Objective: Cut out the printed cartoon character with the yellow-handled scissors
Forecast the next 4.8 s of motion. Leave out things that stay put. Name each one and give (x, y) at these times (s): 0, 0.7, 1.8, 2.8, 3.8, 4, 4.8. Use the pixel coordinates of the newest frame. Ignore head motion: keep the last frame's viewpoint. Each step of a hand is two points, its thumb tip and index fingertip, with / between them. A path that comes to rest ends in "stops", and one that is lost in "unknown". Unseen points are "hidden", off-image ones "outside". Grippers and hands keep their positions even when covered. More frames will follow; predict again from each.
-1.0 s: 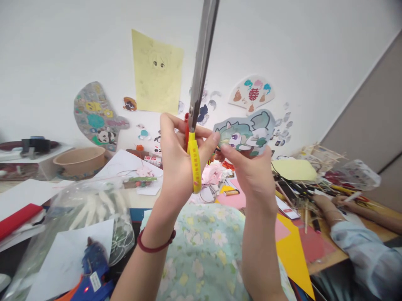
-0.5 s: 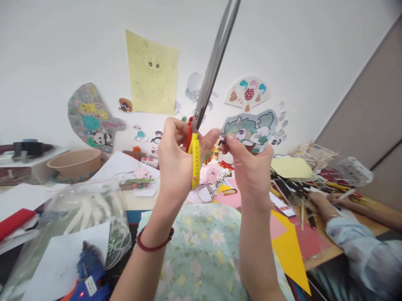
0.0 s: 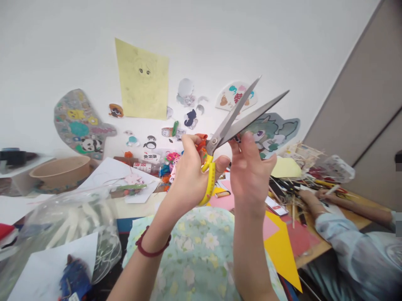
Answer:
yellow-handled scissors: (214, 143) (224, 147) (222, 147) (222, 153) (223, 160) stops
printed cartoon character paper: (267, 134) (272, 135) (272, 135) (298, 140) (310, 139) (307, 137) (315, 133)
left hand: (232, 157)/(204, 147) (240, 156)/(213, 151) (234, 157)/(211, 152) (232, 172)/(207, 155) (224, 175)/(205, 162) stops
right hand: (245, 133)/(251, 129) (247, 133)/(245, 121) (247, 132)/(241, 121) (253, 144)/(272, 141) (258, 151)/(274, 150) (253, 152)/(263, 155) (255, 154)/(266, 152)

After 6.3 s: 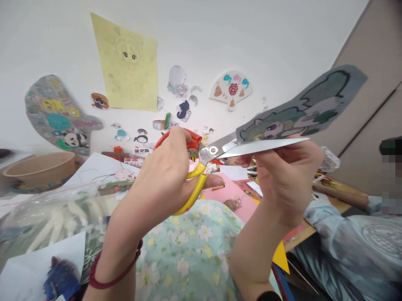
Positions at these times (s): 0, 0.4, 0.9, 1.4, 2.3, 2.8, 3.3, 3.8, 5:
yellow-handled scissors: (212, 151) (214, 150) (213, 151) (214, 152) (213, 153) (208, 145) (203, 142) (207, 145) (208, 147)
printed cartoon character paper: (303, 113) (304, 113) (302, 113) (294, 111) (294, 110) (286, 121) (259, 141) (240, 155) (234, 158)
left hand: (213, 173)/(193, 149) (214, 172)/(194, 152) (212, 168)/(194, 153) (214, 169)/(195, 154) (213, 168)/(194, 156) (212, 161)/(190, 148) (206, 158)/(183, 146) (209, 164)/(185, 150) (209, 167)/(190, 145)
right hand: (247, 146)/(257, 148) (244, 147)/(257, 147) (245, 146)/(253, 147) (243, 149)/(256, 140) (244, 148)/(257, 141) (241, 142)/(251, 130) (242, 140)/(244, 149) (236, 142)/(240, 133) (232, 144)/(239, 136)

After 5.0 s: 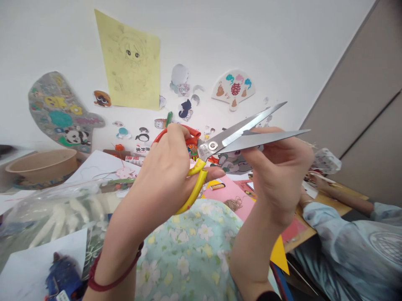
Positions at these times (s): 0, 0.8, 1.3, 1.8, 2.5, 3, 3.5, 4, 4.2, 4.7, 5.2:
yellow-handled scissors: (212, 146) (212, 149) (213, 150) (214, 152) (214, 153) (215, 147) (215, 146) (214, 150) (216, 152) (219, 155) (218, 157)
printed cartoon character paper: (239, 157) (238, 162) (240, 164) (245, 169) (247, 170) (244, 159) (243, 158) (244, 165) (247, 166) (253, 170) (257, 171)
left hand: (213, 166)/(194, 144) (213, 168)/(193, 148) (208, 170)/(192, 155) (209, 166)/(189, 160) (218, 169)/(193, 154) (210, 167)/(195, 149) (216, 165)/(194, 149) (208, 163)/(190, 153) (208, 164)/(192, 157) (206, 165)/(194, 157) (206, 170)/(190, 157)
right hand: (237, 143)/(245, 135) (240, 147)/(250, 139) (243, 148)/(256, 139) (243, 150)/(251, 146) (242, 152)/(251, 146) (244, 140)/(247, 137) (245, 139)/(251, 136) (243, 145)/(252, 140) (247, 148)/(255, 143) (250, 153)/(263, 150) (250, 155)/(262, 154)

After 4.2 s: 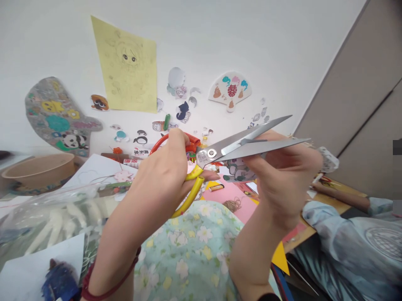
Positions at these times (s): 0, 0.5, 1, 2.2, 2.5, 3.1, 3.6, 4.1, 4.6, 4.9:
yellow-handled scissors: (211, 154) (214, 157) (213, 159) (208, 162) (207, 162) (200, 154) (197, 151) (186, 147) (163, 127) (166, 130)
printed cartoon character paper: (240, 168) (246, 171) (251, 172) (263, 167) (263, 168) (265, 157) (255, 150) (235, 143) (209, 146) (196, 154)
left hand: (204, 166)/(187, 160) (202, 167)/(189, 159) (201, 172)/(185, 159) (191, 171)/(178, 165) (191, 173)/(178, 167) (187, 165)/(177, 160) (190, 168)/(172, 161) (188, 160)/(164, 156) (179, 135)/(162, 144) (188, 147)/(170, 146)
right hand: (241, 149)/(247, 145) (243, 154)/(255, 152) (244, 156)/(254, 156) (243, 160)/(247, 160) (245, 161)/(247, 163) (240, 157)/(248, 145) (239, 151)/(246, 154) (221, 143)/(228, 151) (200, 145)/(212, 156) (187, 160)/(197, 160)

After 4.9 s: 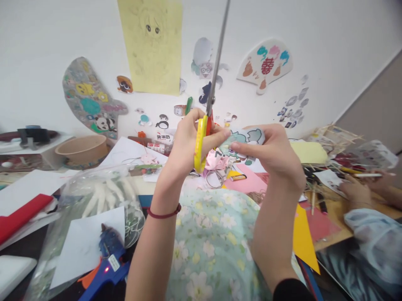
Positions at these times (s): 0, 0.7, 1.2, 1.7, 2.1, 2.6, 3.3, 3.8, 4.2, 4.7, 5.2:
yellow-handled scissors: (208, 110) (193, 100) (193, 100) (193, 99) (195, 92) (237, 111) (264, 123) (265, 123) (267, 123) (268, 124) (270, 127)
printed cartoon character paper: (242, 140) (251, 100) (260, 88) (265, 87) (289, 82) (376, 62) outside outside outside outside hidden
left hand: (231, 132)/(212, 130) (223, 115)/(205, 118) (232, 111)/(211, 118) (235, 106)/(214, 115) (243, 102)/(211, 112) (262, 139)/(228, 117) (284, 135)/(244, 126) (286, 134)/(245, 127) (288, 136)/(248, 127) (289, 137)/(248, 130) (284, 143)/(249, 132)
right hand: (229, 147)/(239, 148) (231, 126)/(231, 115) (237, 120)/(236, 116) (237, 120)/(237, 118) (254, 111)/(252, 116) (292, 100)/(285, 106) (306, 99)/(304, 93) (302, 102)/(309, 91) (304, 101)/(312, 89) (317, 97)/(311, 94) (341, 101)/(342, 96)

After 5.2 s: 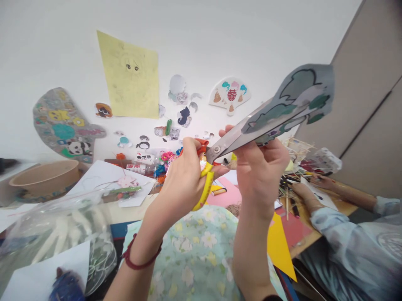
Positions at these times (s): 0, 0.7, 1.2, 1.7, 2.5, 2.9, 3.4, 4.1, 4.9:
yellow-handled scissors: (215, 150) (219, 154) (217, 153) (211, 155) (200, 152) (166, 132) (148, 131) (195, 146) (196, 147)
printed cartoon character paper: (289, 107) (312, 123) (300, 119) (285, 111) (267, 114) (207, 130) (194, 118) (240, 101) (243, 98)
left hand: (225, 162)/(203, 154) (229, 168)/(207, 159) (223, 169)/(202, 155) (209, 173)/(194, 155) (203, 164)/(185, 159) (200, 145)/(173, 140) (189, 134)/(161, 138) (208, 163)/(183, 148) (205, 164)/(183, 148)
right hand: (241, 136)/(243, 132) (235, 143)/(249, 139) (244, 145)/(250, 154) (238, 152)/(247, 149) (235, 137)/(237, 139) (199, 154)/(203, 156) (194, 147)/(198, 151) (222, 133)/(223, 129) (221, 139)/(226, 137)

